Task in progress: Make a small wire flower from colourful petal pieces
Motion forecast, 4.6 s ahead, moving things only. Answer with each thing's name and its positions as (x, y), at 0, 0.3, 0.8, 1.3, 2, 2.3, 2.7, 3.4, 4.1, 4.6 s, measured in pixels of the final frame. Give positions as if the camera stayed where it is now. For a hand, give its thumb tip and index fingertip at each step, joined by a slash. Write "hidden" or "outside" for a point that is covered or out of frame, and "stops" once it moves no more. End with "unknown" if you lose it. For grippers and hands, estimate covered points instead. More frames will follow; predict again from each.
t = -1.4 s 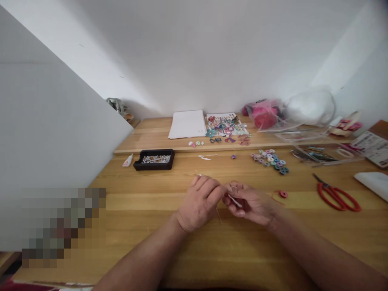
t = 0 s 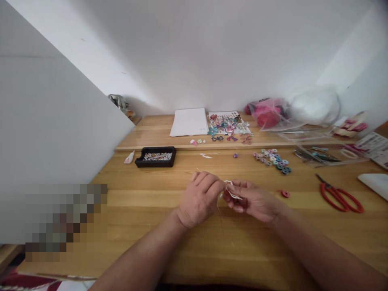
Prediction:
white wire petal piece: (231, 191) (231, 189) (230, 192) (225, 180) (230, 183) (231, 183) (232, 184) (231, 190) (231, 185) (228, 183)
left hand: (219, 189)/(223, 190) (219, 189)/(223, 192) (229, 194)/(222, 195) (224, 182)/(217, 185) (228, 185)/(222, 188) (228, 185)/(222, 187) (226, 183)/(221, 184) (220, 185)/(221, 188) (221, 186)/(221, 189) (227, 190)/(221, 192)
right hand: (228, 186)/(228, 194) (227, 187)/(231, 192) (232, 192)/(228, 194) (225, 189)/(223, 180) (227, 187)/(229, 187) (227, 187)/(226, 181) (227, 187)/(227, 182) (235, 187)/(226, 178) (226, 188)/(229, 192) (228, 188)/(228, 189)

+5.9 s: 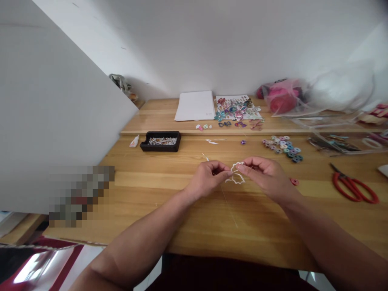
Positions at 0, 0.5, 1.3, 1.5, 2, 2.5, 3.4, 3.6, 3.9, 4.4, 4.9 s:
white wire petal piece: (236, 172) (236, 174) (239, 181) (238, 178) (239, 180) (239, 181) (236, 176) (235, 175) (235, 176) (236, 177) (227, 165)
left hand: (234, 172)/(229, 175) (234, 173)/(229, 176) (240, 181)/(232, 183) (238, 178)/(230, 180) (239, 179)/(230, 181) (238, 179)/(229, 183) (235, 176)/(228, 179) (233, 175)/(227, 177) (234, 175)/(228, 177) (235, 175)/(228, 178) (228, 164)/(223, 169)
right hand: (237, 166)/(239, 171) (240, 163)/(239, 170) (239, 166)/(241, 174) (240, 165)/(240, 172) (234, 171)/(235, 174) (233, 173)/(236, 176) (239, 163)/(238, 170) (238, 165)/(239, 172) (236, 168)/(239, 171) (238, 163)/(239, 170) (230, 171)/(235, 179)

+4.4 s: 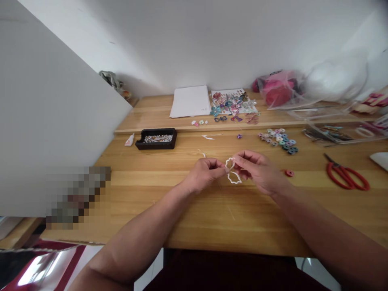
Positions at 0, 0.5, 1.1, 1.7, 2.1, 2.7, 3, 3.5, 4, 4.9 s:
white wire petal piece: (232, 171) (223, 159) (225, 161) (224, 161) (229, 165) (233, 169) (233, 169) (233, 168) stops
left hand: (231, 169)/(225, 172) (224, 159)/(219, 164) (225, 161)/(220, 165) (226, 160)/(220, 166) (229, 164)/(223, 168) (232, 168)/(226, 172) (233, 169)/(226, 172) (231, 168)/(225, 169) stops
right hand: (234, 157)/(235, 164) (225, 166)/(232, 173) (222, 174)/(229, 178) (224, 168)/(226, 176) (233, 159)/(232, 161) (233, 162)/(229, 162) (234, 161)/(234, 164) (239, 156)/(239, 159) (242, 152)/(236, 153) (236, 157)/(238, 164)

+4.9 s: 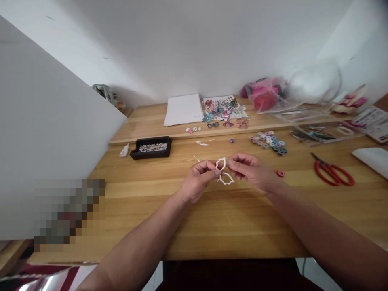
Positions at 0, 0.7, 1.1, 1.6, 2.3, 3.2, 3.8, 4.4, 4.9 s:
white wire petal piece: (223, 171) (220, 173) (220, 177) (221, 174) (228, 187) (229, 191) (229, 190) (227, 182) (220, 164)
red-handled scissors: (331, 171) (331, 171) (332, 172) (320, 186) (272, 243) (269, 231) (266, 230) (284, 208) (315, 171)
left hand: (222, 172)/(217, 174) (217, 174)/(214, 174) (216, 180)/(214, 177) (216, 176)/(214, 174) (225, 188)/(221, 183) (229, 193)/(225, 187) (228, 192)/(224, 187) (223, 183)/(220, 180) (218, 168)/(216, 169)
right hand: (227, 162)/(230, 168) (290, 171)/(290, 171) (333, 177)/(339, 181) unknown

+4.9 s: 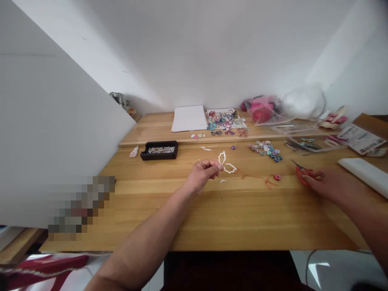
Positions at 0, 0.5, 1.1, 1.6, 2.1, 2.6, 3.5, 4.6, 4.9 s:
white wire petal piece: (226, 163) (226, 165) (227, 164) (228, 165) (228, 169) (228, 168) (229, 174) stops
left hand: (224, 166)/(221, 169) (224, 165)/(221, 169) (227, 168)/(224, 170) (226, 170)/(224, 169) (227, 169)/(223, 173) (225, 168)/(222, 171) (228, 172)/(225, 177) stops
right hand: (297, 174)/(309, 180) (307, 173)/(313, 175) (225, 163)/(228, 167) (225, 163)/(229, 168) (226, 167)/(230, 174) (227, 170)/(229, 174) (226, 171)/(228, 173) (235, 166)/(235, 169) (234, 163)/(236, 169)

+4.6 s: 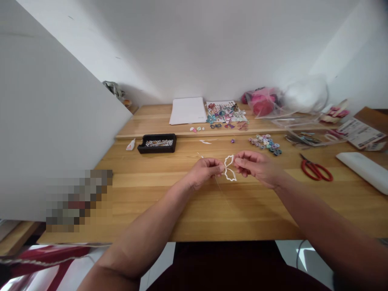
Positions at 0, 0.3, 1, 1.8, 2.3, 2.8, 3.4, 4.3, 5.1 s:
white wire petal piece: (229, 167) (229, 168) (228, 164) (218, 150) (222, 154) (223, 155) stops
left hand: (229, 167)/(223, 170) (228, 167)/(223, 170) (226, 164)/(222, 167) (216, 154)/(215, 157) (220, 156)/(219, 158) (223, 161)/(220, 158) (224, 162)/(223, 161) (225, 165)/(222, 168) (226, 163)/(223, 166)
right hand: (235, 160)/(235, 163) (234, 156)/(236, 163) (233, 151)/(230, 156) (234, 160)/(231, 167) (225, 167)/(221, 159) (223, 158)/(225, 160) (224, 157)/(229, 162) (222, 161)/(224, 164) (226, 159)/(227, 162)

